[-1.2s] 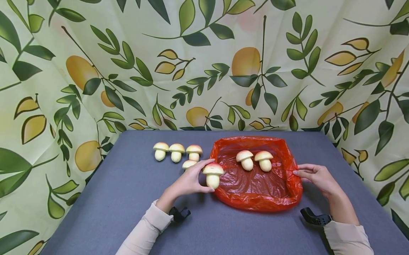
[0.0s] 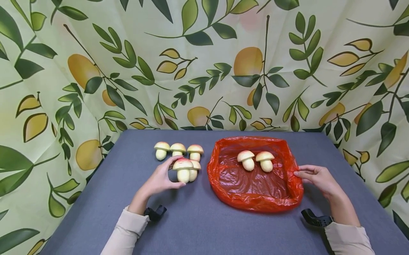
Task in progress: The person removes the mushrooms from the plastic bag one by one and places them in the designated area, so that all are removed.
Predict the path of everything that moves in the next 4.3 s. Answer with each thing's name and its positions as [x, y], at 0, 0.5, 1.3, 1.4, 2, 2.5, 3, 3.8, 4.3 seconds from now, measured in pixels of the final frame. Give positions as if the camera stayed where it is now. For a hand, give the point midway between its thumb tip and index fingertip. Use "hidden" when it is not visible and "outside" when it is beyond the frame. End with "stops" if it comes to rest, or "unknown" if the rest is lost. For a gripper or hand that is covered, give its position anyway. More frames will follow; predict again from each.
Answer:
toy mushroom with red-tinted cap: [183, 169] [174, 167] stops
left hand: [185, 172] [176, 169] [172, 169] [172, 171] [174, 171] [174, 169] [173, 168] [172, 161] [178, 159]

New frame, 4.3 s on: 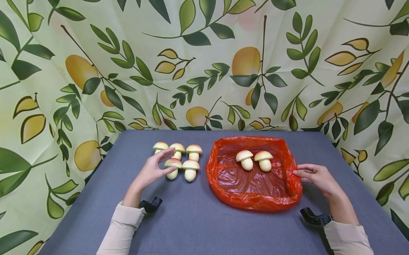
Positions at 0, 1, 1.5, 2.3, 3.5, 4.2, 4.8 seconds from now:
toy mushroom with red-tinted cap: [245, 159] [245, 159] [245, 159] [245, 159] [247, 159] [249, 166] [250, 167]
left hand: [176, 159] [201, 153] [216, 157] [236, 159] [252, 158] [253, 162] [252, 163]

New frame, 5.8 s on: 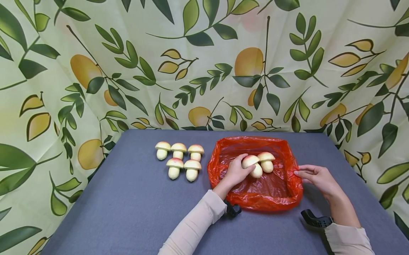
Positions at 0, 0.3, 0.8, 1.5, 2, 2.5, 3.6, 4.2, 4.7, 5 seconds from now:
toy mushroom with red-tinted cap: [252, 166] [254, 164] [254, 165] [249, 168] [238, 172] [227, 176] [200, 174] [188, 169] [180, 164] [176, 162]
left hand: [255, 161] [257, 160] [256, 160] [250, 163] [240, 167] [228, 172] [200, 169] [188, 165] [179, 160] [175, 158]

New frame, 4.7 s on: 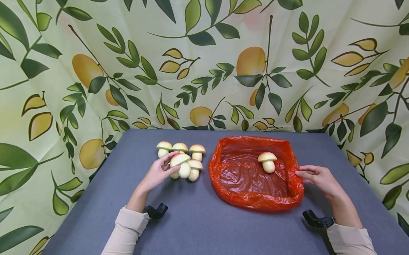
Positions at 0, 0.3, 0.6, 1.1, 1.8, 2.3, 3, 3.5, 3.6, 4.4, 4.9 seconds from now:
toy mushroom with red-tinted cap: [181, 164] [178, 162] [174, 160] [167, 159] [160, 159] [158, 162] [157, 167] stops
left hand: [181, 160] [177, 158] [173, 157] [166, 155] [158, 155] [156, 157] [156, 163] [157, 165] [157, 165] [156, 162] [155, 161]

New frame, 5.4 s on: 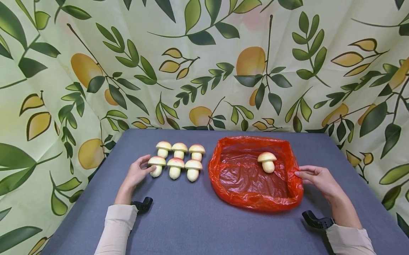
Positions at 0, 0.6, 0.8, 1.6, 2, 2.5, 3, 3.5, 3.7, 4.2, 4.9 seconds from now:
left hand: [152, 162] [157, 156] [163, 157] [194, 164] [213, 166] [236, 168] [253, 167] [261, 167] [263, 166] [274, 166] [277, 164]

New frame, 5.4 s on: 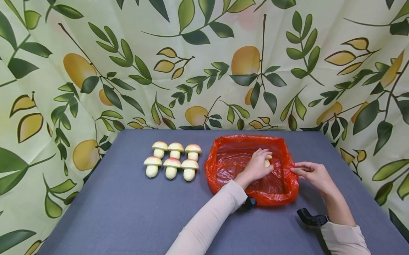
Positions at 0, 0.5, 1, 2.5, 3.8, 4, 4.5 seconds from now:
toy mushroom with red-tinted cap: [267, 160] [263, 160] [260, 167] [258, 166] [251, 172] [250, 173] [241, 179]
left hand: [276, 161] [272, 162] [265, 164] [262, 161] [257, 166] [256, 167] [247, 175]

